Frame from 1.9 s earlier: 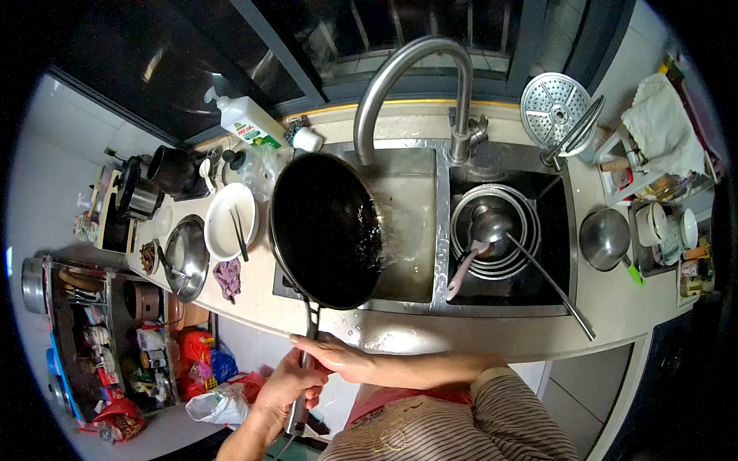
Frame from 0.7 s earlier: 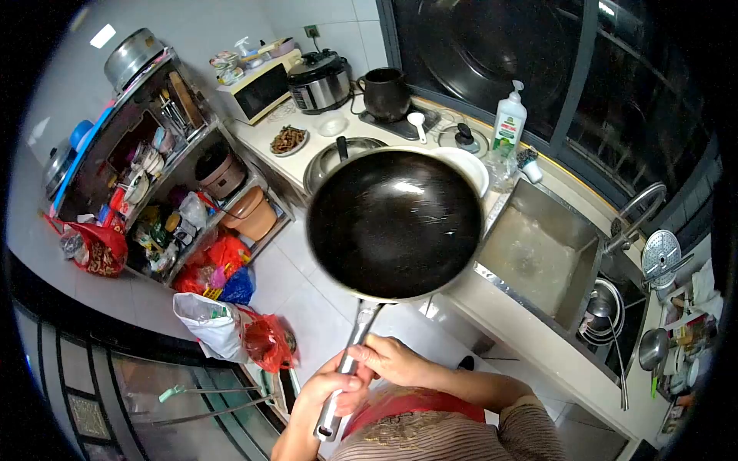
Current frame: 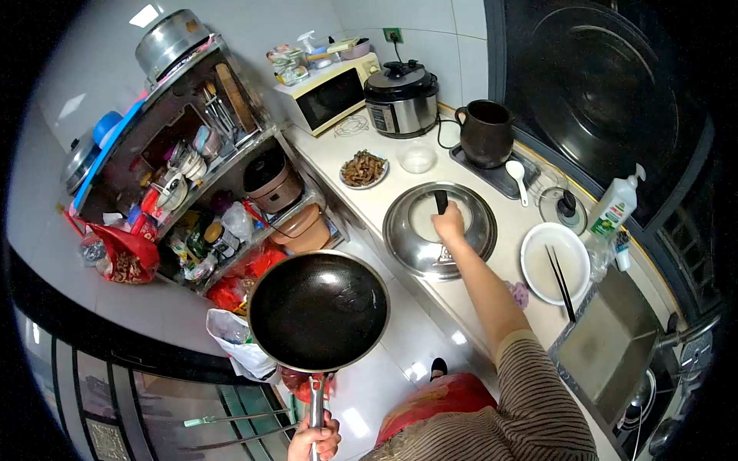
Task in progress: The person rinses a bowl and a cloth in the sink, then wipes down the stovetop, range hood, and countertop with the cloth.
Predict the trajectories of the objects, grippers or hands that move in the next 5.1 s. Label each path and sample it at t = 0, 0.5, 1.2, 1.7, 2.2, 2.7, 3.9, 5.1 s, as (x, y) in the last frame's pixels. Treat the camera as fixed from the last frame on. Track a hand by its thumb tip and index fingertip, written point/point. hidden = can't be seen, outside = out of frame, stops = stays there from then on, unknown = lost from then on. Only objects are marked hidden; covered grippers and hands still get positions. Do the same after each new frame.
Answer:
black wok with steel handle: (318, 311) (361, 235) (432, 221) (444, 217) stops
steel wok lid with black handle: (439, 230) (450, 181) (438, 207) (445, 208) (445, 208) (445, 208) (426, 205) (451, 217)
long steel ladle: (640, 427) (640, 427) (640, 427) (640, 427) (640, 427) (636, 428) (478, 268) (475, 296)
purple cloth: (518, 294) (518, 294) (518, 294) (518, 294) (518, 294) (518, 294) (518, 294) (602, 426)
left hand: (324, 433)/(327, 418) (328, 349)/(333, 334) (382, 299)/(387, 292) (420, 326)/(421, 335) (535, 403)/(535, 402) (553, 359)/(553, 355) (423, 162)/(422, 172) (453, 181)/(453, 193)
right hand: (436, 215)/(447, 205) (457, 150)/(463, 144) (433, 184)/(448, 178) (494, 271)/(501, 253) (628, 436)/(633, 433) unknown

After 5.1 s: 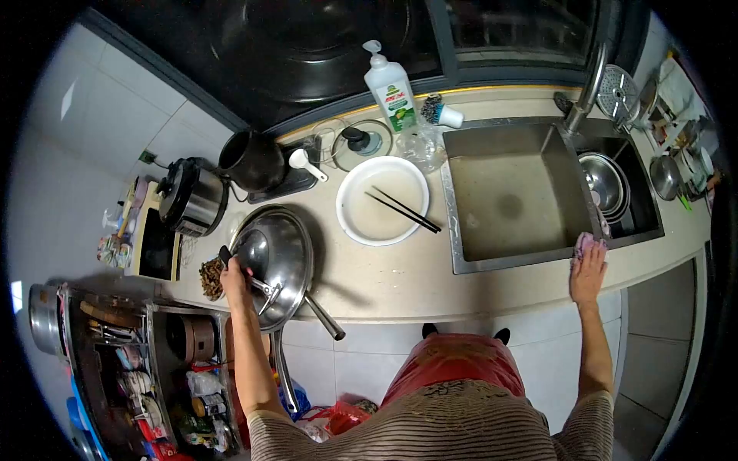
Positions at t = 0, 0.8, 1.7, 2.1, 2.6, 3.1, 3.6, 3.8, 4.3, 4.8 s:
purple cloth: (589, 245) (482, 290) (441, 275) (434, 245) (429, 192) (457, 203) (537, 141) (537, 134) (537, 117) (493, 131)
left hand: (233, 255)/(242, 262) (219, 283)/(207, 282) (467, 267)/(461, 256) (456, 231)/(445, 219) (448, 185)/(441, 173) (471, 187)/(466, 185) (462, 162)/(450, 159) (434, 151)/(422, 151) (485, 152)/(477, 147) (454, 104)/(430, 96)
right hand: (577, 261)/(590, 241) (516, 218)/(516, 213) (503, 217)/(503, 218) (501, 212)/(503, 215) (504, 217)/(503, 218) (503, 209)/(500, 209) (546, 142)/(547, 130) (564, 150)/(560, 138) (546, 117)/(542, 103) (494, 126)/(485, 121)

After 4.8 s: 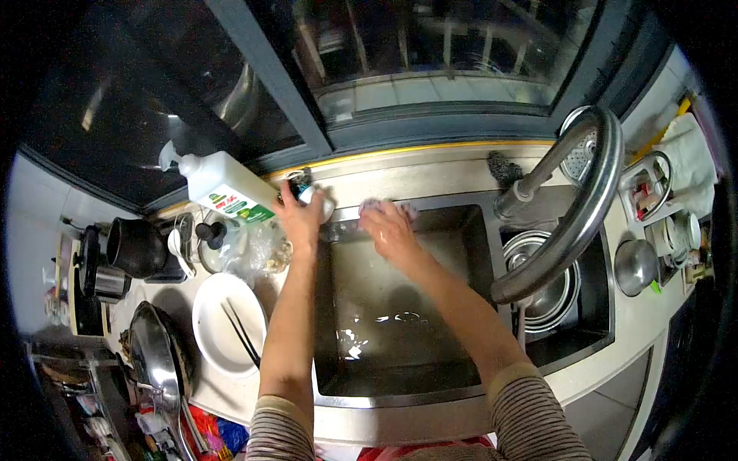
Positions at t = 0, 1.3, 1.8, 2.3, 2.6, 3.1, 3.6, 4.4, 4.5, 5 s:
purple cloth: (386, 212) (411, 177) (368, 212) (444, 222) (449, 240) (445, 259) (424, 272) (422, 319) (433, 317) (444, 336)
steel wool scrubber with blue and white handle: (308, 194) (292, 187) (320, 182) (333, 182) stops
left hand: (318, 192)/(285, 182) (309, 201)/(288, 195) (332, 198)/(313, 188) (352, 206)/(319, 200) (445, 233)/(445, 226) (451, 262)/(441, 237) (426, 270)/(425, 268) (413, 298)/(418, 300) (425, 299)/(428, 298) (453, 323)/(446, 312)
right hand: (373, 226)/(361, 219) (388, 199)/(395, 175) (366, 231)/(358, 229) (444, 233)/(447, 215) (516, 219)/(524, 206) (515, 206)/(509, 205) (436, 279)/(432, 279) (417, 327)/(419, 319) (439, 313)/(438, 305) (444, 312)/(439, 289)

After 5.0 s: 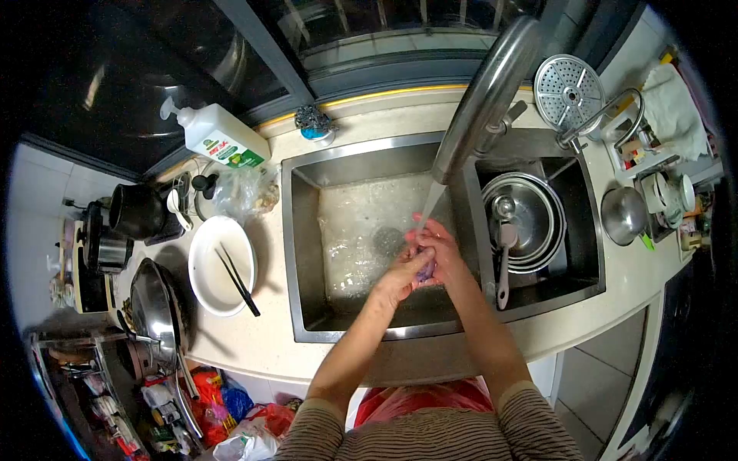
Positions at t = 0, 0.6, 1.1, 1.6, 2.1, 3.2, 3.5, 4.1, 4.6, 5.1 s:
purple cloth: (423, 265) (410, 259) (404, 236) (406, 232) (414, 246) (380, 248) (212, 179) (179, 134) (178, 169) (270, 331)
steel faucet lever: (512, 115) (512, 115) (521, 119) (530, 123) hidden (511, 115) stops
left hand: (430, 251)/(425, 243) (419, 274)/(413, 273) (419, 240)/(412, 241) (411, 236)/(413, 229) (429, 258)/(428, 253) (376, 243)/(375, 248) (196, 173)/(208, 161) (165, 134)/(175, 121) (167, 178)/(176, 163) (200, 312)/(194, 312)
right hand: (421, 239)/(416, 219) (405, 238)/(399, 240) (462, 182)/(466, 174) (517, 107)/(517, 104) (410, 236)/(398, 218) (382, 224)/(384, 227) (247, 150)/(248, 128) (174, 117)/(156, 109) (178, 149)/(180, 118) (278, 312)/(267, 317)

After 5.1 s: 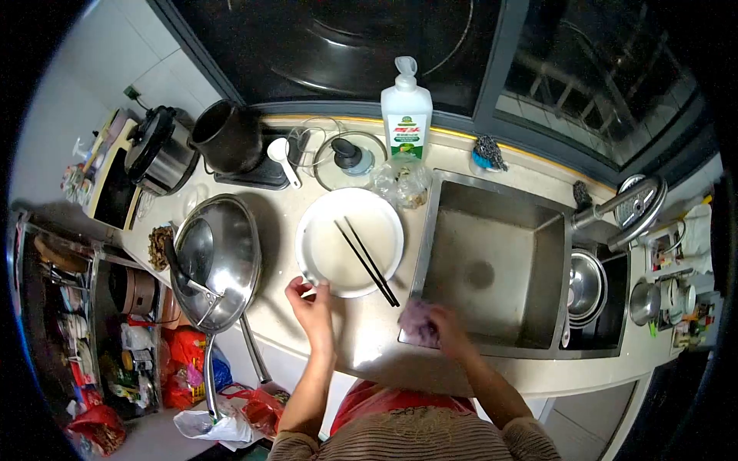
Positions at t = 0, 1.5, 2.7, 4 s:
purple cloth: (420, 324) (406, 332) stops
white bowl: (349, 242) (495, 252) (496, 280) (502, 281)
pair of black chopsticks: (367, 262) (495, 270) (481, 297) hidden
left hand: (321, 283)/(305, 280) (491, 269)/(500, 239) (492, 298)/(485, 292) (504, 239)/(490, 241)
right hand: (429, 307)/(409, 310) (506, 289)/(501, 284) (539, 288)/(537, 274) (540, 302)/(545, 286)

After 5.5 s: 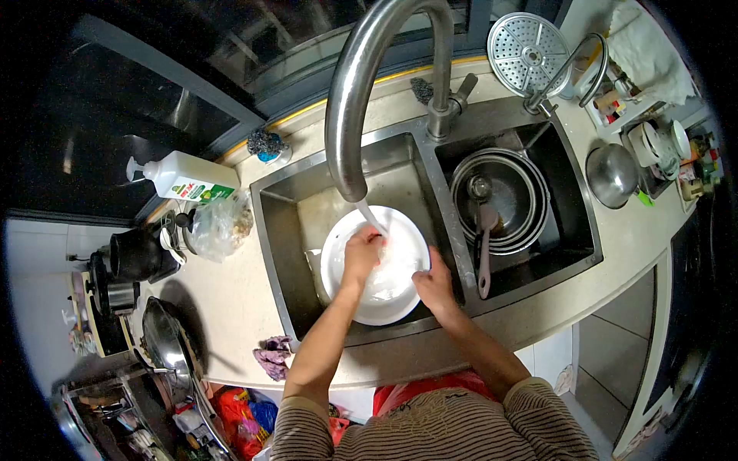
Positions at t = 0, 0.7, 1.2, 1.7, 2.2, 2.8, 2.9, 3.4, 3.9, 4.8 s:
purple cloth: (273, 356) (273, 356) (273, 356) (273, 356) (273, 356) (273, 356) (273, 356) (273, 356) (273, 356) (307, 287)
white bowl: (376, 265) (386, 263) (386, 236) (348, 245) (355, 217) (375, 230) (374, 235) (377, 232) (348, 257) (322, 246)
pair of black chopsticks: hidden (281, 281) (293, 311) (306, 343) (343, 328) (319, 256) (332, 247) (394, 251) (313, 237) (284, 246)
left hand: (382, 236)/(383, 237) (350, 236)/(345, 233) (360, 259)/(355, 253) (313, 266)/(303, 244) (332, 248)/(327, 239) (240, 210)/(251, 212) (274, 208)/(285, 208) (383, 282)/(371, 270) (334, 265)/(340, 268) (306, 275)/(304, 262)
right hand: (415, 273)/(425, 243) (428, 270)/(434, 238) (435, 250)/(439, 220) (377, 233)/(381, 227) (392, 244)/(397, 221) (411, 252)/(422, 220) (409, 258)/(419, 227) (408, 248)/(417, 220) (388, 258)/(387, 257) (319, 307)/(309, 285)

